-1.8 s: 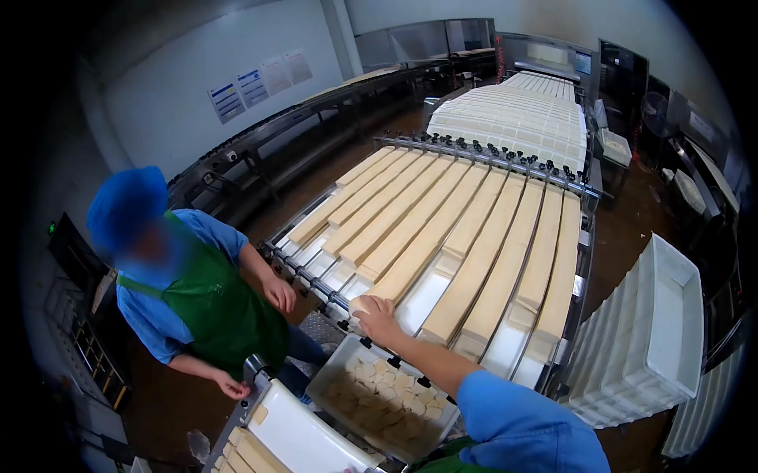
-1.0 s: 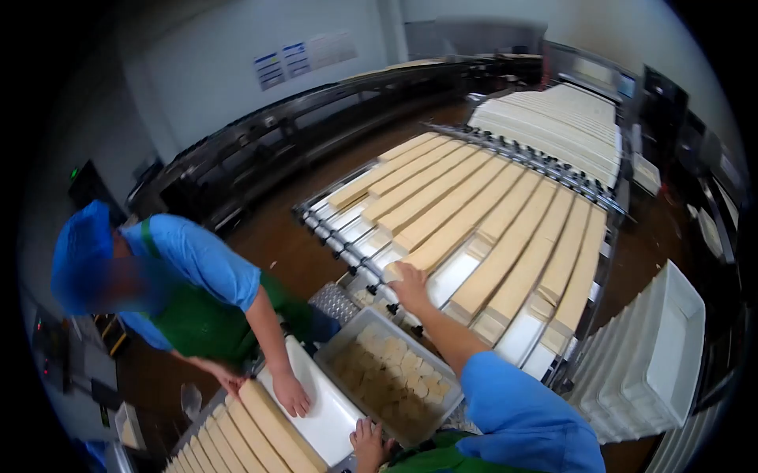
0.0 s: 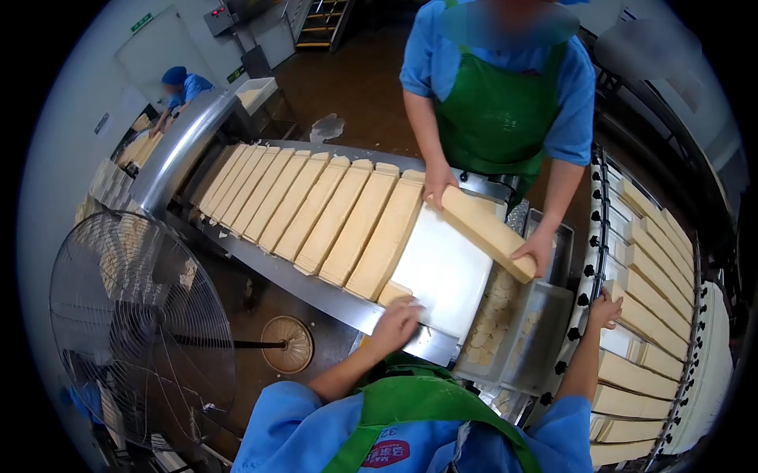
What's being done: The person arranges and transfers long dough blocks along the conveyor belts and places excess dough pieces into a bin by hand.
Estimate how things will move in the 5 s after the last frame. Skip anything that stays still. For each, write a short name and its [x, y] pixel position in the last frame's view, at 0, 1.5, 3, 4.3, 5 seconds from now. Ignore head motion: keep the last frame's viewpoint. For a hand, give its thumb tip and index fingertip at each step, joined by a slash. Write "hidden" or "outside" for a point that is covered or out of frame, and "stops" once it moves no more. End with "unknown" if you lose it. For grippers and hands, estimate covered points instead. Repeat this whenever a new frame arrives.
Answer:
long dough block: [386, 236] [463, 244] [629, 342] stops
long dough block: hidden hidden hidden [451, 252] [396, 235]
small flat dough piece: [394, 293] [417, 303] stops
left hand: [416, 321]/[417, 309] [420, 295]/[406, 263] [590, 335]/[602, 320] [577, 328]/[591, 313] [385, 297]/[360, 279]
right hand: [602, 297]/[603, 289] [477, 222]/[510, 222] [640, 347]/[643, 350] [596, 329]/[612, 321] [510, 299]/[517, 282]

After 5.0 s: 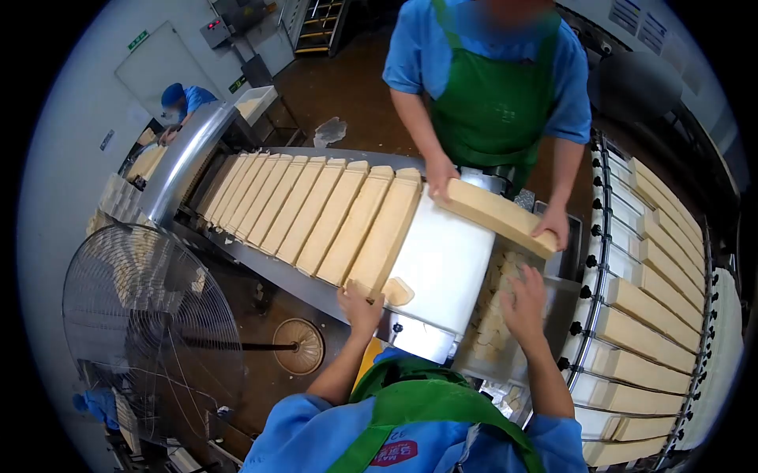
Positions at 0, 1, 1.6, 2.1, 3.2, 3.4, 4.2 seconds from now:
long dough block: [386, 234] [385, 228] [518, 288] [584, 431] [589, 427] [599, 425] [617, 427]
pale dough scrap: hidden hidden hidden hidden [563, 399] [540, 361] hidden
left hand: [382, 295]/[357, 278] [390, 292]/[364, 266] [452, 308]/[455, 272] [525, 432]/[553, 415] [553, 403]/[576, 393] [532, 372]/[552, 344] [399, 302]/[397, 285]
right hand: [505, 294]/[512, 276] [404, 191]/[426, 176] [553, 281]/[582, 295] [610, 421]/[606, 430] [611, 411]/[621, 423] [602, 406]/[619, 411] [570, 421]/[602, 414]

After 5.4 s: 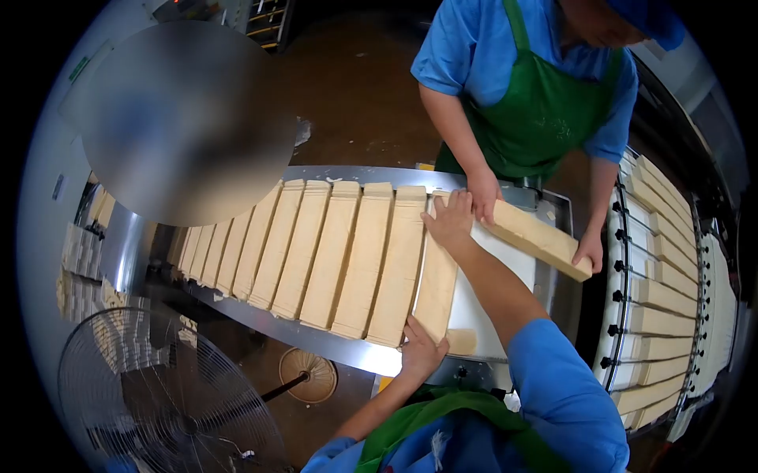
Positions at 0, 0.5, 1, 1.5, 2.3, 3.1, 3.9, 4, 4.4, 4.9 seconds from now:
long dough block: [436, 278] [512, 279] [620, 403] [617, 433] [626, 427] [637, 424] stops
long dough block: [397, 266] [397, 266] [397, 266] [397, 266] [397, 266] [437, 267] [457, 278] [464, 283] [515, 296] [607, 374]
left hand: [446, 340]/[406, 318] [474, 331]/[453, 304] [581, 407]/[600, 407] [575, 447]/[582, 453] [590, 440]/[594, 439] [487, 352]/[463, 336] [468, 347]/[437, 319] [469, 349]/[441, 318] [497, 343]/[487, 312] [603, 397]/[625, 371]
right hand: [425, 213]/[440, 194] [522, 246]/[550, 237] [639, 402]/[637, 411] [635, 415]/[629, 418] [635, 412]/[643, 417] [578, 314]/[590, 298] [458, 217]/[471, 199] [474, 222]/[492, 204] [562, 272]/[587, 269] [643, 371]/[641, 377]

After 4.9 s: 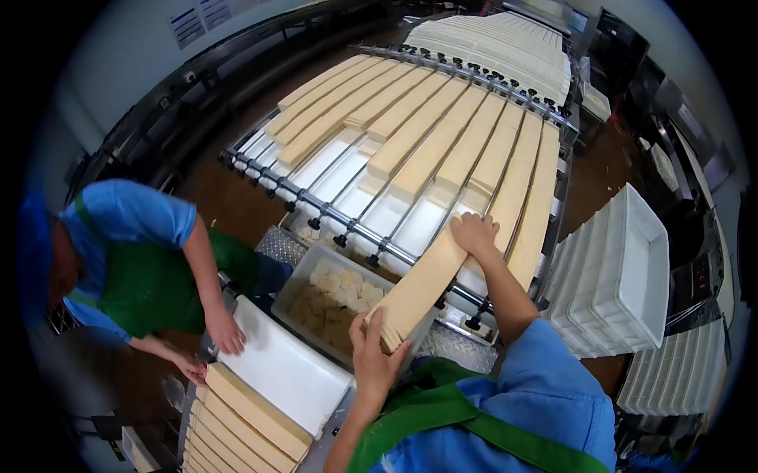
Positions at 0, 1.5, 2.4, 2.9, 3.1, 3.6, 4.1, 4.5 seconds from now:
long dough block: [422, 284] [468, 220] [466, 210] stops
small flat dough piece: [330, 382] [330, 382] [330, 382] [330, 382] [330, 382] [342, 359] [325, 402] [325, 402]
left hand: [405, 343]/[377, 312] [369, 341]/[348, 324] [366, 359]/[364, 346] [367, 358]/[364, 347] [367, 358]/[364, 346] [367, 357]/[364, 345] [364, 374]/[362, 362] [300, 445]/[289, 446]
right hand: [453, 220]/[467, 217] [428, 278]/[444, 244] [475, 285]/[483, 263] [484, 265]/[491, 232] [473, 263]/[481, 230] [480, 269]/[506, 231] [483, 262]/[498, 222] [372, 308]/[367, 297]

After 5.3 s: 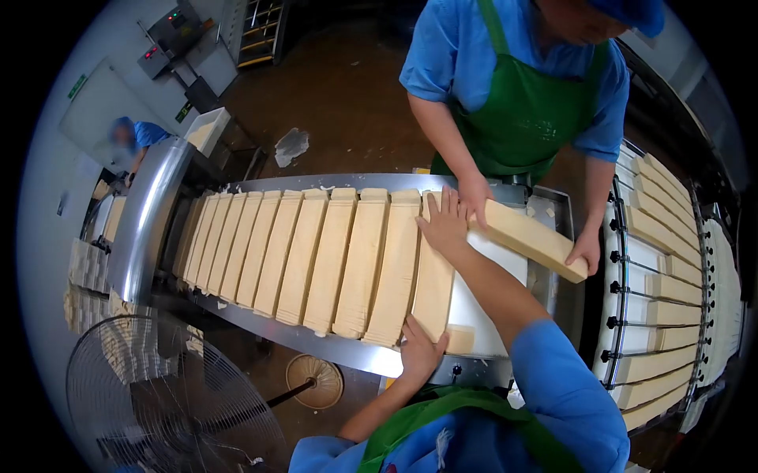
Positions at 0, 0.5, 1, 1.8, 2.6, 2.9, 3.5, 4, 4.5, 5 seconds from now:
long dough block: [434, 272] [482, 275] [622, 329] [658, 347] [675, 351] [673, 347] [677, 346] [666, 342] stops
small flat dough piece: [459, 339] [459, 339] [459, 339] [459, 339] [459, 339] [486, 335] hidden hidden [467, 338] [467, 338]
left hand: [444, 335]/[408, 317] [457, 333]/[430, 307] [567, 339]/[577, 306] [624, 357]/[639, 330] [575, 343]/[586, 321] [519, 347]/[514, 329] [531, 352]/[532, 339] [406, 344]/[387, 337] [435, 341]/[400, 331] [444, 343]/[404, 326]
right hand: [419, 219]/[433, 194] [487, 234]/[513, 218] [642, 318]/[649, 327] [659, 336]/[661, 339] [632, 338]/[631, 333] [630, 332]/[633, 324] [630, 328]/[646, 320] [632, 327]/[647, 327] [589, 313]/[607, 299] [427, 224]/[443, 199]

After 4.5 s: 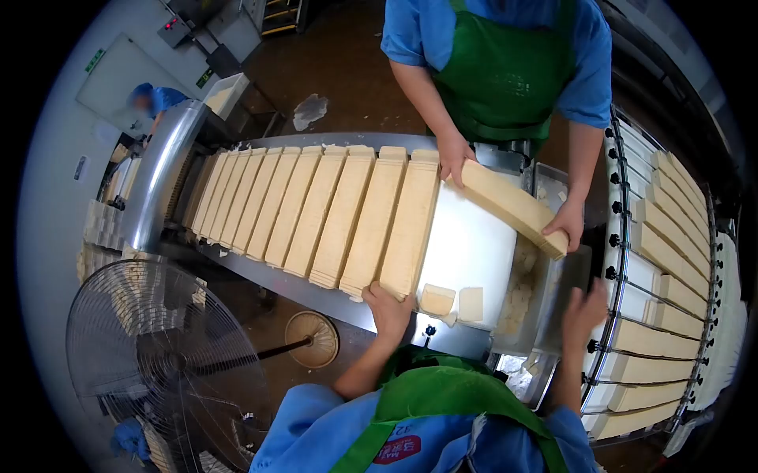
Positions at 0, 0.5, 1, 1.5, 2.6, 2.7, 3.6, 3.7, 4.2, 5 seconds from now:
long dough block: [410, 225] [408, 228] [450, 235] [551, 257] [640, 305] [642, 307] [647, 308] [648, 311] [663, 318] [663, 318]
left hand: [410, 296]/[377, 282] [418, 299]/[380, 277] [427, 299]/[401, 263] [488, 284]/[487, 249] [614, 307]/[632, 288] [616, 308]/[633, 290] [604, 299]/[613, 269] [598, 308]/[607, 277] [546, 331]/[553, 304] [408, 304]/[372, 286]
right hand: [577, 292]/[598, 281] [413, 179]/[431, 157] [467, 189]/[493, 174] [581, 245]/[601, 253] [657, 311]/[658, 314] [657, 311]/[662, 312] [619, 296]/[637, 294] [618, 298]/[636, 293] [620, 375]/[641, 373] [569, 295]/[591, 277]

